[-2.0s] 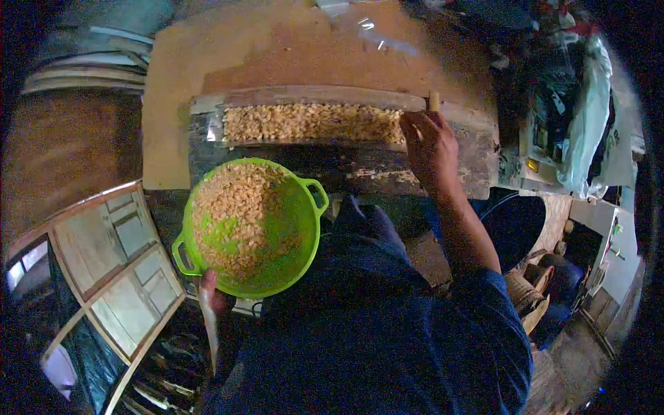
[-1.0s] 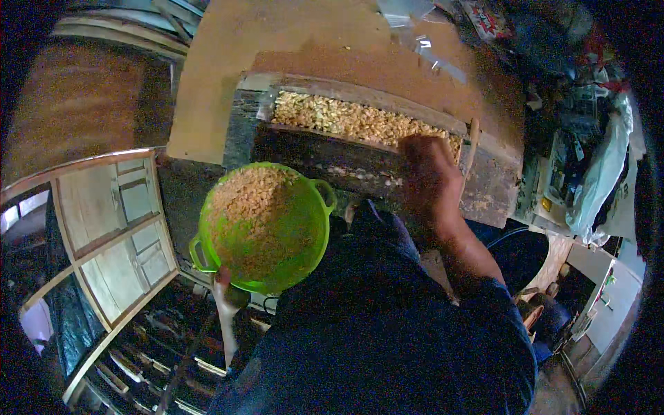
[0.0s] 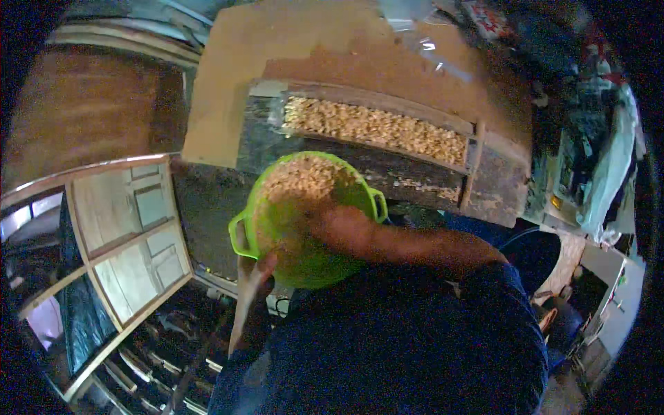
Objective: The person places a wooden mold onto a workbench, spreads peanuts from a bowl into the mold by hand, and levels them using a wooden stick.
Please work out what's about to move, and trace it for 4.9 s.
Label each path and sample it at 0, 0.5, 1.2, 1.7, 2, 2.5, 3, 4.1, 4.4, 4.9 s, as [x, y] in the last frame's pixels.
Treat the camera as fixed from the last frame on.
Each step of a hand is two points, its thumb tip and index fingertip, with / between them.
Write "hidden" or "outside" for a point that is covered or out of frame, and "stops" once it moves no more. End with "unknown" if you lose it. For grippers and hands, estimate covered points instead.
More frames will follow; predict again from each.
green plastic colander: [309, 219] [306, 219] [245, 194] [214, 143] [207, 135] [197, 132] [203, 129] stops
wooden stick: [474, 165] [474, 165] [474, 165] [478, 159] [477, 161] [469, 162] [300, 136] [305, 144] [377, 150] [377, 152]
left hand: [274, 255]/[251, 228] [253, 254]/[247, 229] [192, 239]/[200, 214] [186, 181]/[192, 162] [185, 171]/[192, 151] [184, 167]/[190, 150] [194, 171]/[196, 159] [219, 198]/[220, 185] [242, 213]/[249, 213] [255, 233]/[262, 228]
right hand: [321, 231]/[306, 221] [430, 144]/[427, 133] [466, 150]/[468, 144] [472, 188]/[479, 187] [471, 185]/[474, 185] [456, 202]/[458, 200] [316, 179]/[316, 177] [319, 188]/[320, 180] [366, 196]/[369, 186] [369, 201]/[373, 190]

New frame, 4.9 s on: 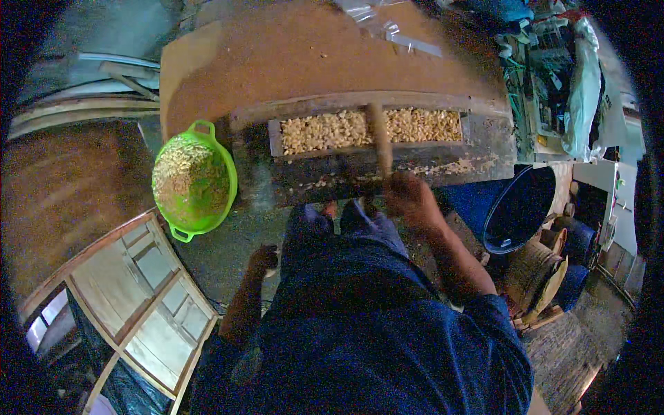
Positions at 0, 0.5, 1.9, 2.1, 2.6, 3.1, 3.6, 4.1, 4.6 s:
wooden stick: [383, 151] [395, 151] [468, 154] [463, 155] [465, 162] [461, 155] [475, 155] [475, 169] [475, 169]
left hand: [272, 257]/[277, 250] [293, 264]/[290, 257] [313, 254]/[307, 253] [316, 251]/[311, 251] [317, 253]/[315, 253] [313, 260]/[312, 253] [315, 259]/[315, 254] [314, 261]/[314, 255] [318, 264]/[314, 253]
right hand: [385, 199]/[384, 186] [403, 192]/[403, 183] [466, 190]/[463, 185] [466, 189]/[464, 184] [468, 200]/[467, 193] [466, 195]/[463, 186] [472, 189]/[470, 185] [475, 169]/[475, 168] [468, 112]/[468, 112]

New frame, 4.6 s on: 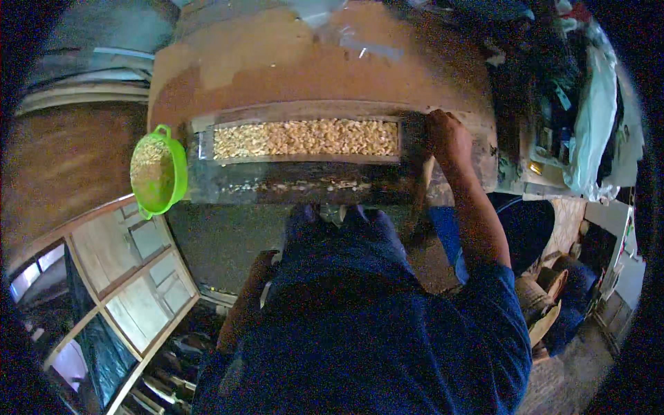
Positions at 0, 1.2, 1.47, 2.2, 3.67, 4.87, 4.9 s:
left hand: [278, 261]/[276, 251] [252, 237]/[248, 222] [234, 189]/[226, 176] [239, 165]/[236, 165] [325, 143]/[320, 140] [244, 178]/[224, 145] [243, 178]/[224, 144]
right hand: [432, 122]/[435, 122] [444, 114]/[445, 110] [400, 146]/[388, 131] [393, 151]/[385, 137] [391, 242]/[390, 232] [372, 259]/[373, 250] [373, 253]/[373, 243]

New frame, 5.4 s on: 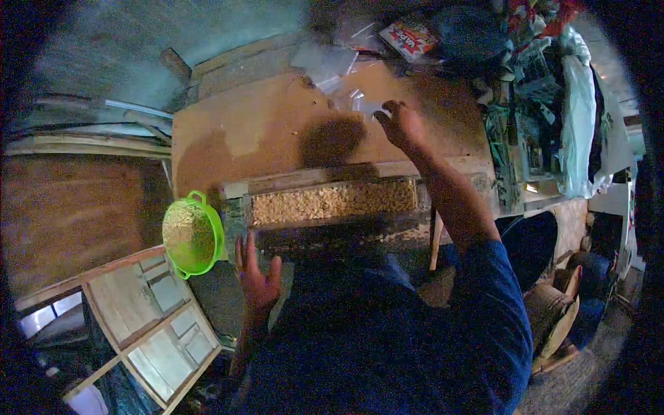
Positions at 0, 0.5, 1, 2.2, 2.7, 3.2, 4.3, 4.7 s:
clear plastic strip: [361, 102] [358, 104] [359, 105] [354, 272] [347, 280] [341, 264] [330, 201] [333, 201]
left hand: [277, 257]/[251, 232] [292, 275]/[263, 253] [294, 269]/[269, 245] [340, 268]/[337, 263] [350, 283]/[343, 271] [317, 269]/[316, 267] [273, 208]/[270, 206] [272, 206]/[268, 199]
right hand: [378, 115]/[387, 110] [369, 108]/[372, 106] [361, 108]/[362, 104] [362, 276]/[365, 268] [360, 283]/[361, 276] [375, 259]/[376, 256] [406, 196]/[407, 191] [408, 197]/[417, 186]

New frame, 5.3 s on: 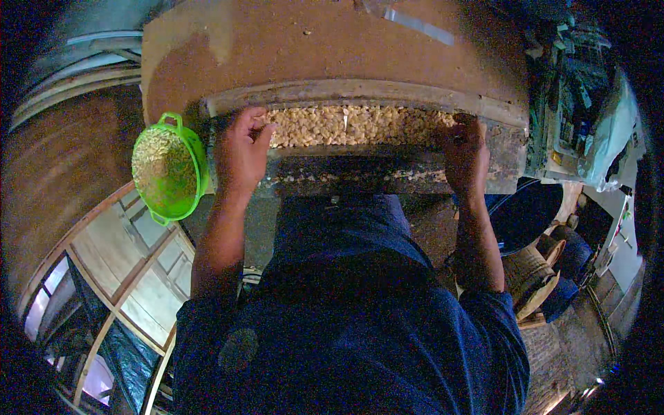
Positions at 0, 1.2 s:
clear plastic strip: [358, 126] [339, 122]
left hand: [271, 127]/[263, 112] [287, 169]/[258, 136]
right hand: [446, 130]/[458, 119] [408, 141]/[404, 129]

